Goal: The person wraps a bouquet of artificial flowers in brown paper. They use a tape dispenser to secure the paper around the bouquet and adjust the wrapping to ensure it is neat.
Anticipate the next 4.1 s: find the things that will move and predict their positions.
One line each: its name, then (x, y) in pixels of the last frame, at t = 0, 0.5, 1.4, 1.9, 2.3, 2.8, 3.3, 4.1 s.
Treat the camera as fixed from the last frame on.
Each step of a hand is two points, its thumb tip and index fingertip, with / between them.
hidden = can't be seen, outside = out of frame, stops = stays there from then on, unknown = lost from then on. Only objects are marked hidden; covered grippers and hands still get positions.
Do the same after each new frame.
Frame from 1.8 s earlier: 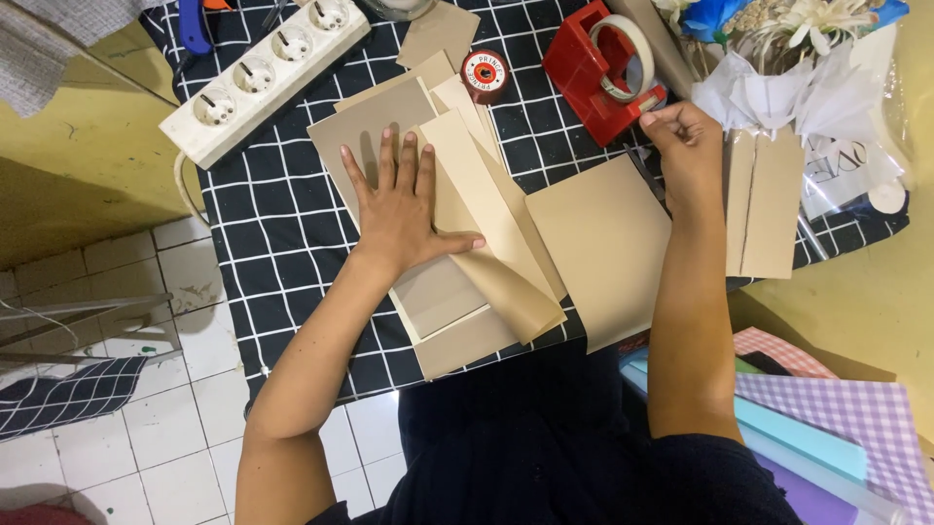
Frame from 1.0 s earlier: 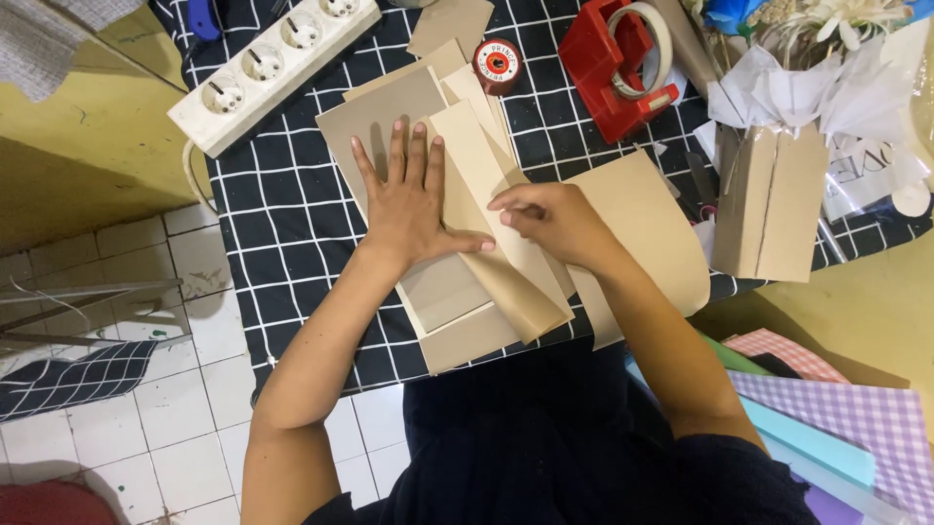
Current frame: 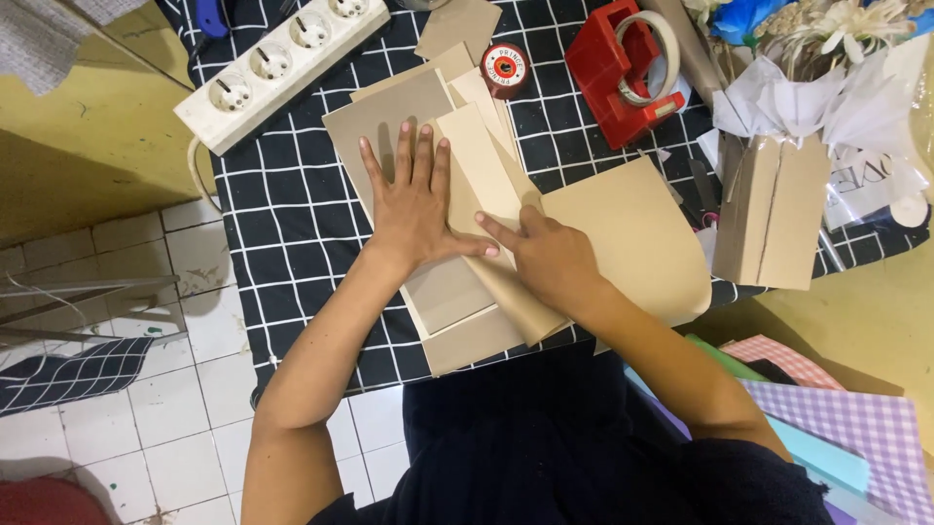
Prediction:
folded brown wrapping paper sheet: (493, 226) (497, 228) (449, 227) (426, 227) (412, 236) (407, 232) stops
left hand: (497, 251)/(444, 143) (447, 160)/(419, 122) (341, 118)/(352, 121) (331, 118)/(335, 128) (340, 117)/(333, 139) (296, 86)/(307, 108) (277, 87)/(307, 117) (280, 87)/(309, 118)
right hand: (516, 244)/(482, 222) (595, 296)/(583, 264) (502, 325)/(523, 293) (491, 325)/(505, 289) (561, 307)/(560, 256) (672, 130)/(701, 108) (667, 94)/(667, 87) (668, 63)/(684, 88)

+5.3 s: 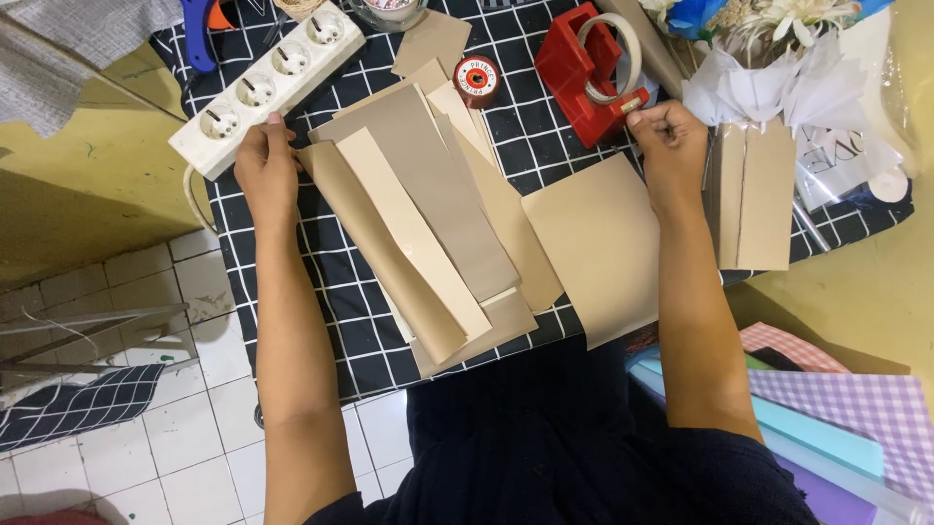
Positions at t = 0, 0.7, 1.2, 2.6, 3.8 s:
brown wrapping paper sheet: (600, 246) (600, 246) (600, 246) (584, 259) (521, 209)
left hand: (272, 115)/(293, 138) (271, 119)/(291, 141) (273, 122)/(289, 139) (462, 215)/(449, 242) (449, 165)/(451, 164)
right hand: (632, 111)/(635, 116) (643, 223)/(652, 202) (686, 314)/(721, 317) (650, 327)/(721, 297) (599, 275)/(624, 254)

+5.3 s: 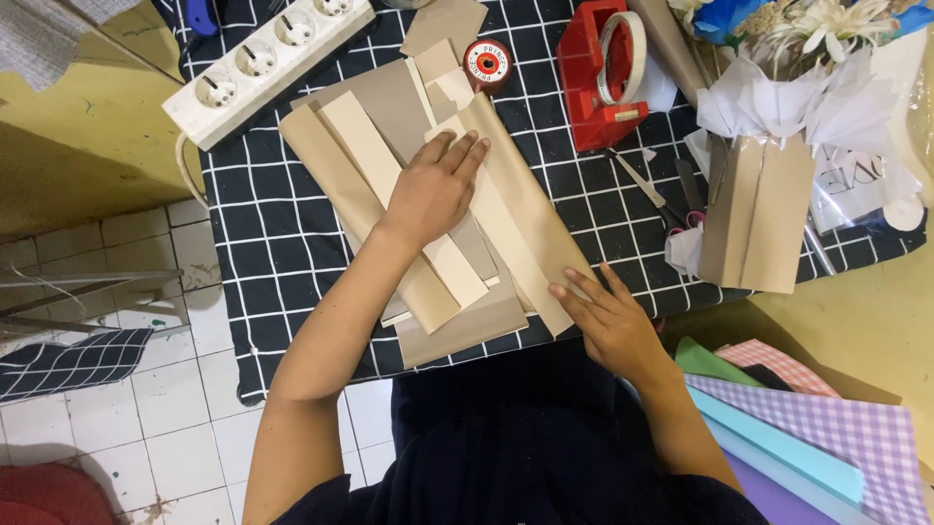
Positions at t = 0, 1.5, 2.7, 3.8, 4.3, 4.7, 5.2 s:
brown wrapping paper sheet: (514, 214) (513, 217) (513, 220) (540, 240) (555, 234) (572, 226) (546, 190)
left hand: (469, 177)/(484, 144) (489, 217)/(497, 169) (482, 216)/(492, 164) (456, 119)/(501, 120) (495, 103)/(542, 95) (486, 89)/(507, 48) (344, 255)/(317, 226)
right hand: (577, 308)/(550, 287) (529, 235)/(541, 151) (566, 297)/(554, 259) (657, 320)/(635, 307) (634, 323)/(664, 297) (634, 323)/(653, 299) (580, 304)/(609, 246)

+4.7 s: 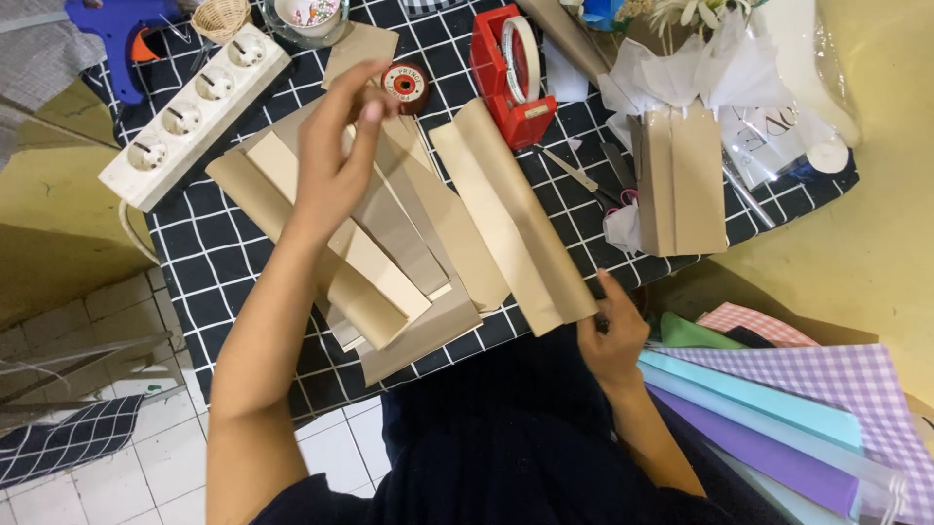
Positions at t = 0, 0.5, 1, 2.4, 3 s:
folded brown wrapping paper sheet: (318, 236) (318, 236) (319, 243) (307, 274) (310, 274)
brown wrapping paper sheet: (512, 219) (476, 189) stops
artificial flower bouquet: (679, 88) (679, 88) (678, 87) (405, 236) (389, 244)
left hand: (374, 102)/(388, 61) (287, 283)/(254, 259) (341, 284)/(270, 266) (319, 319)/(257, 307) (334, 315)/(330, 318)
right hand: (592, 302)/(603, 276) (532, 292)/(546, 231) (713, 195)/(725, 167) (431, 342)/(449, 276) (409, 359)/(433, 283)

